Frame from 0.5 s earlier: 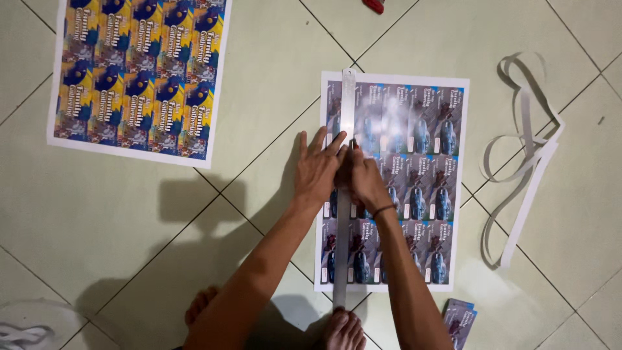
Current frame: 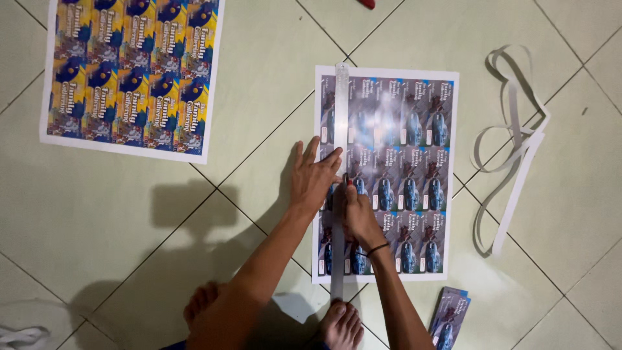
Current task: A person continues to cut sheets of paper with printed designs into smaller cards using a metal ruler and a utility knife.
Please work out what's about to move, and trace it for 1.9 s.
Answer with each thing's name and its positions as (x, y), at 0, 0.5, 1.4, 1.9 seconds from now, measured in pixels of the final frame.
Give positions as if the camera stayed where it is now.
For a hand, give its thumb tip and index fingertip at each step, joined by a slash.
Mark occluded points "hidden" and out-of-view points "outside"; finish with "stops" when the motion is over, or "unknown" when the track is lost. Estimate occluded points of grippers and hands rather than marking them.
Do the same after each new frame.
red utility knife: (348, 182) (348, 185) (349, 226) (348, 225)
left hand: (341, 183)/(338, 161) (329, 194)/(339, 160) (332, 220)/(343, 183) (328, 241)/(339, 210)
right hand: (350, 187)/(342, 217) (346, 187)/(339, 212) (350, 229)/(342, 260) (348, 228)/(339, 257)

